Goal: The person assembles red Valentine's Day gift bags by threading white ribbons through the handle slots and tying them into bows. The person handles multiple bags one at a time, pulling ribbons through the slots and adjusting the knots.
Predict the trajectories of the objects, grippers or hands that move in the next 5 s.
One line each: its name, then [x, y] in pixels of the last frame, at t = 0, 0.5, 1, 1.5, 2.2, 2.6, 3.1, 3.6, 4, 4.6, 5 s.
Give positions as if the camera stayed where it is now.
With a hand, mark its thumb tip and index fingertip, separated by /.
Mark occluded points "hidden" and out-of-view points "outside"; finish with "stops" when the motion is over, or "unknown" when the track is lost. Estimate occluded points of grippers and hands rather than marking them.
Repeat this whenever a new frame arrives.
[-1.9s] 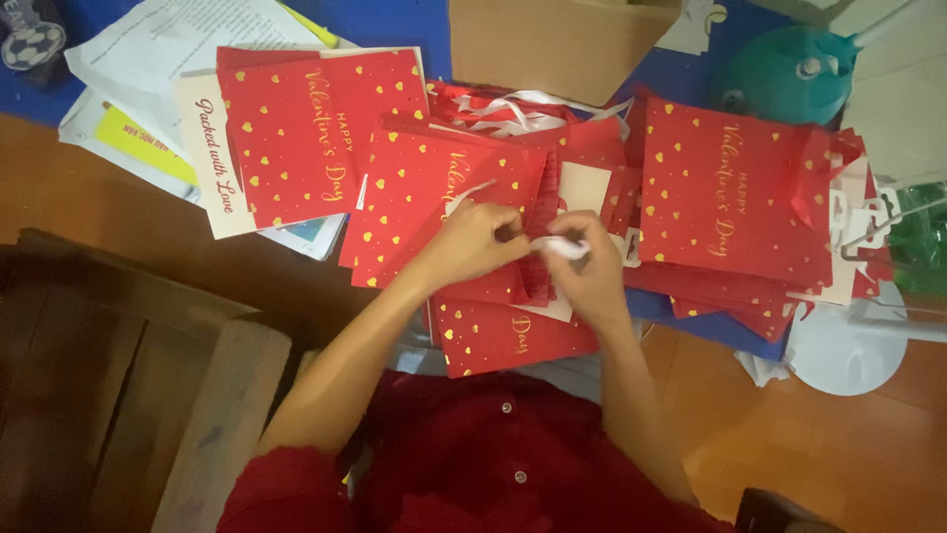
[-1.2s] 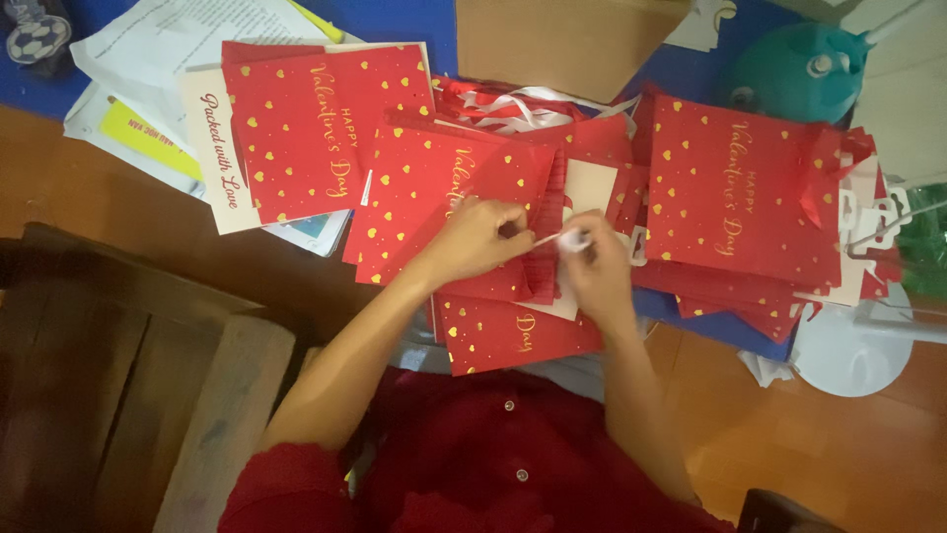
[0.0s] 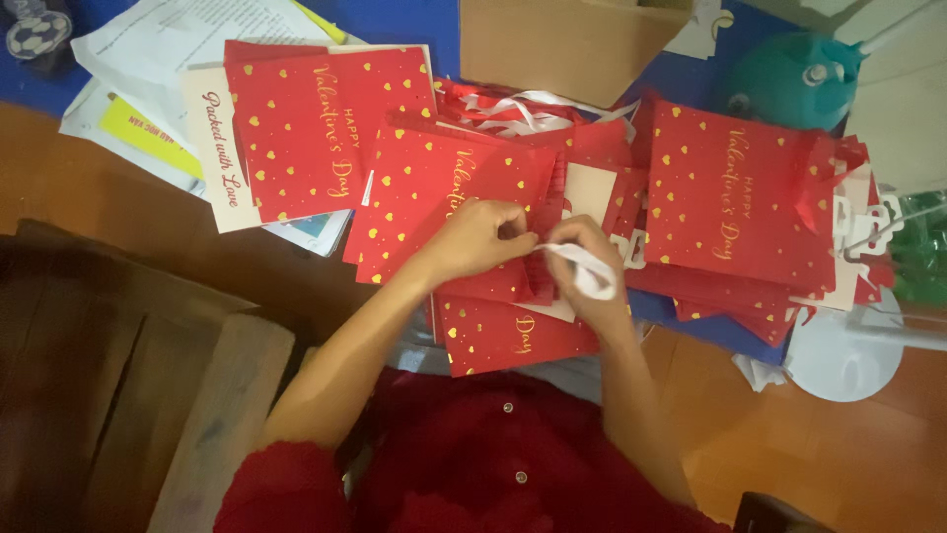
red Valentine's Day gift bag: [453, 207] [451, 211] [455, 210] [457, 209] [453, 211] [452, 212] [453, 216] [453, 216] [458, 196] [330, 105] [330, 105]
white ribbon: [587, 269] [612, 257] [583, 270] [582, 283] [567, 292] [564, 295] [606, 148] [531, 114] stops
left hand: [533, 241]/[515, 241] [529, 238]/[513, 238] [520, 253]/[522, 244] [518, 254]/[521, 248] [515, 265]/[510, 255] [531, 271]/[516, 258] [501, 388]/[500, 347] [459, 517]/[470, 469] [437, 530]/[450, 486] [506, 362]/[512, 336] [512, 231]/[481, 182]
right hand: [544, 246]/[550, 240] [561, 233]/[571, 224] [542, 252]/[547, 244] [551, 254]/[550, 241] [536, 262]/[538, 249] [538, 266]/[536, 251] [555, 161]/[592, 100] [532, 320]/[511, 270] [538, 273]/[521, 241] [529, 227]/[535, 193] [556, 250]/[572, 204]

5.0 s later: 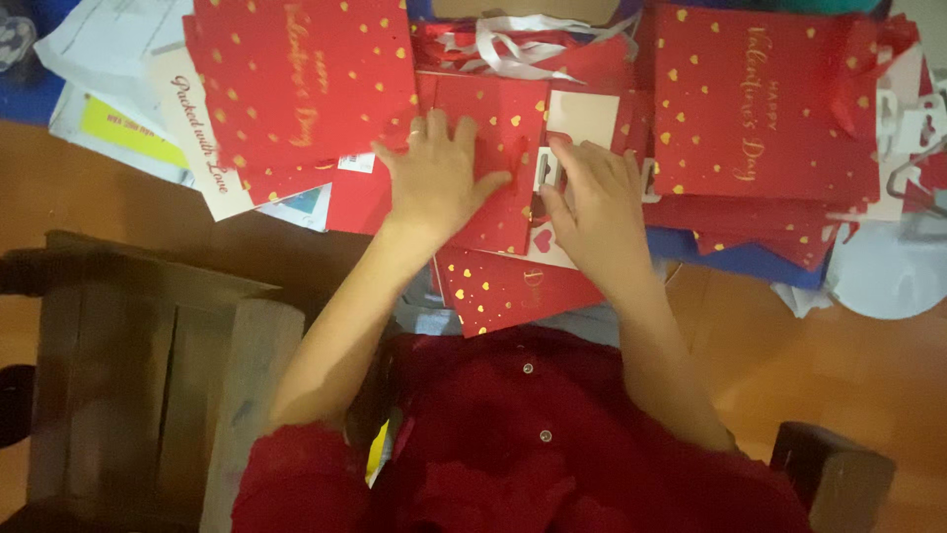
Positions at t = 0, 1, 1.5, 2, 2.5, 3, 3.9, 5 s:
red Valentine's Day gift bag: [451, 166] [442, 178] [438, 178] [440, 191] [438, 204] [434, 189] stops
red ribbon: [519, 166] [519, 166] [519, 166] [511, 208] [514, 235] [512, 208] [497, 200] [499, 209]
left hand: [502, 180]/[463, 130] [504, 205]/[508, 188] [507, 214]/[512, 172] [506, 174]/[509, 154] [522, 207]/[522, 196] [505, 201]/[520, 182] [504, 176]/[499, 167] [507, 179]/[504, 175]
right hand: [549, 194]/[559, 140] [525, 57]/[521, 37] [536, 183]/[532, 142] [541, 196]/[550, 203] [546, 191]/[546, 197] [572, 214]/[569, 183] [520, 180]/[526, 172] [533, 189]/[535, 180]

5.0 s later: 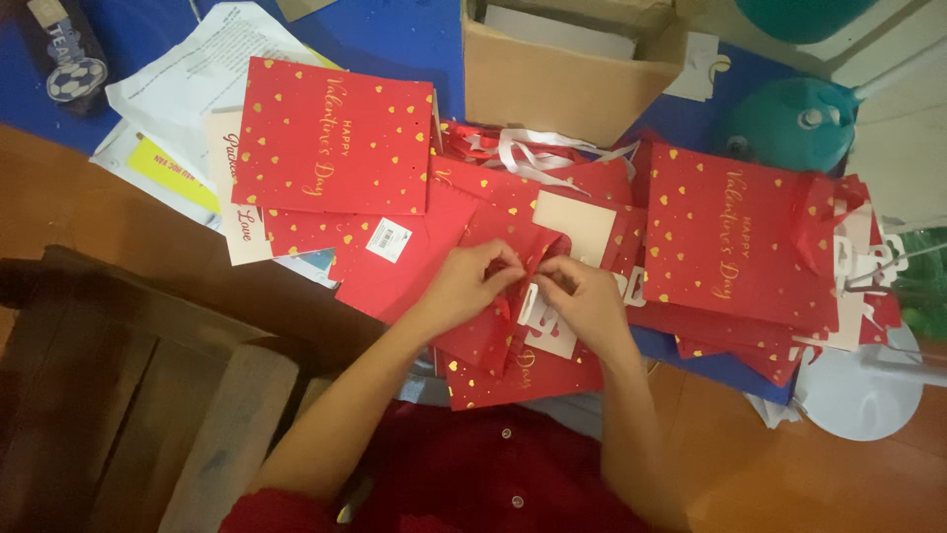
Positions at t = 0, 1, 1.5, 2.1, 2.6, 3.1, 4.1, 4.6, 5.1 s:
red ribbon: [507, 296] [508, 262] [504, 259] [504, 262] [502, 260] [479, 267] [508, 315] [508, 313] [436, 273]
left hand: [517, 269]/[514, 266] [520, 272]/[521, 252] [518, 269]/[518, 254] [522, 265]/[507, 269] [519, 271]/[510, 268] [486, 243]/[462, 224] [521, 289]/[501, 285] [489, 288]/[486, 276] [532, 308]/[512, 289]
right hand: [539, 282]/[541, 273] [541, 281]/[540, 273] [542, 281]/[541, 270] [541, 281]/[539, 272] [536, 279]/[539, 267] [543, 281]/[538, 260] [523, 311]/[526, 288] [523, 297]/[539, 296] [530, 299]/[543, 296]

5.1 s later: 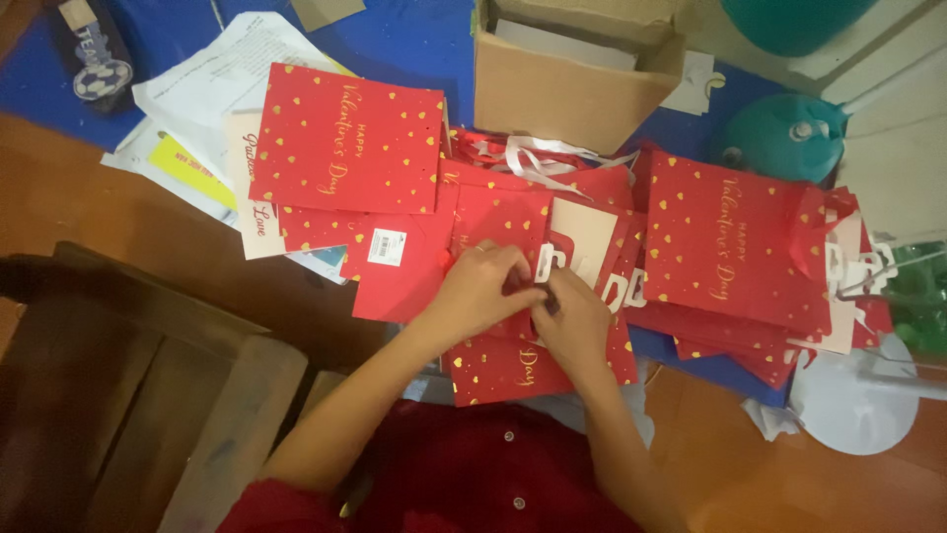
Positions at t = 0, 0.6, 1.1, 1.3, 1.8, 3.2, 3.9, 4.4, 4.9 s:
red ribbon: [448, 262] [535, 283] [533, 284] [541, 279] [548, 275] [584, 272] [584, 271] [585, 268] [583, 253]
left hand: [538, 299]/[519, 281] [528, 283]/[517, 265] [525, 285]/[515, 274] [526, 285]/[513, 277] [524, 286]/[510, 280] [522, 283]/[507, 282] [513, 286]/[504, 276] [513, 291]/[503, 284] [518, 297]/[510, 290]
right hand: [536, 292]/[548, 289] [542, 284]/[543, 281] [535, 285]/[541, 280] [551, 275]/[556, 274] [557, 268]/[561, 266] [528, 291]/[534, 283] [540, 275]/[546, 270] [525, 292]/[529, 287] [531, 296]/[539, 277]

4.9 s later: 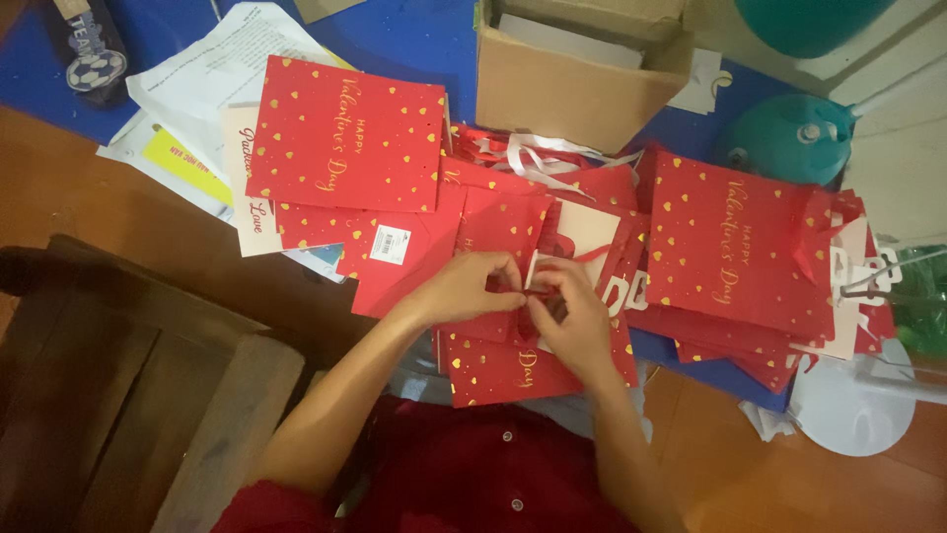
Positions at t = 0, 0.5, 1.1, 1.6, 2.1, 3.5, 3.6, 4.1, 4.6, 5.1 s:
red Valentine's Day gift bag: [451, 256] [451, 256] [453, 258] [450, 258] [452, 259] [585, 270] [577, 283] [480, 256] [469, 256] [471, 257]
left hand: [519, 301]/[511, 293] [518, 300]/[510, 294] [515, 301]/[512, 295] [509, 303]/[505, 295] [530, 304]/[508, 292] [582, 394]/[554, 381] [592, 430]/[564, 404] [553, 300]/[555, 278] [535, 285]/[526, 284] [528, 287]/[515, 284]
right hand: [533, 300]/[541, 281] [534, 292]/[543, 288] [535, 297]/[534, 285] [539, 299]/[534, 290] [544, 303]/[540, 296] [637, 266]/[642, 272] [639, 266]/[644, 257] [571, 274]/[571, 253] [573, 287]/[549, 270] [561, 286]/[562, 292]

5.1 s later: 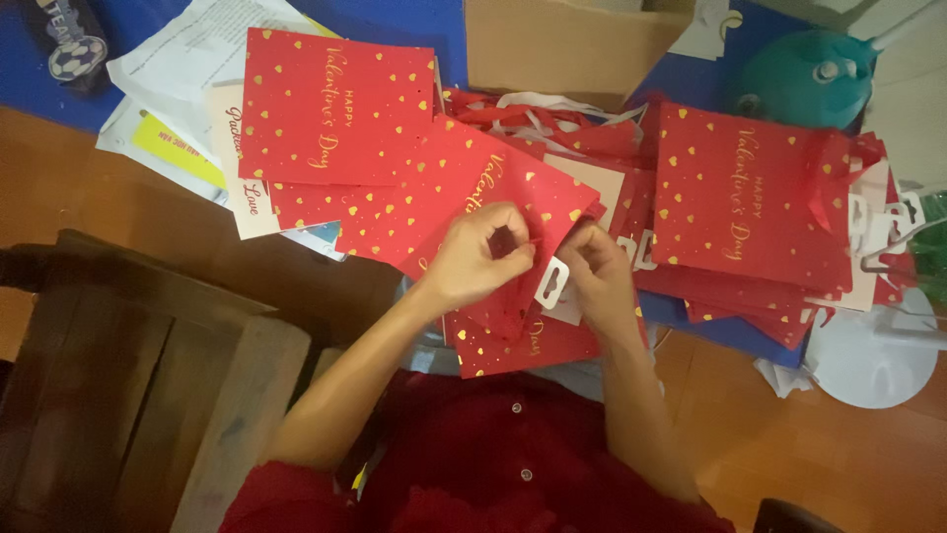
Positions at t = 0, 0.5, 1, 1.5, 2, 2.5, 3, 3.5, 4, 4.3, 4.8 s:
red ribbon: [524, 281] [504, 242] [512, 242] [508, 246] [504, 217] [512, 231] [518, 243] [509, 237] [505, 221] [499, 227] [494, 236]
left hand: [525, 251]/[511, 249] [528, 245]/[517, 232] [511, 218]/[507, 217] [521, 224]/[516, 216] [521, 221]/[516, 213] [523, 232]/[526, 198] [518, 239]/[515, 233] [513, 240]/[513, 228] [513, 236]/[516, 216] [514, 235]/[511, 226] [517, 243]/[515, 233]
right hand: [561, 249]/[562, 256] [555, 254]/[544, 242] [549, 243]/[540, 243] [548, 247]/[539, 247] [548, 246]/[538, 246] [546, 243]/[535, 238] [539, 245]/[532, 249] [542, 245]/[534, 243] [535, 249]/[532, 241] [529, 249]/[530, 240] [532, 254]/[532, 248]

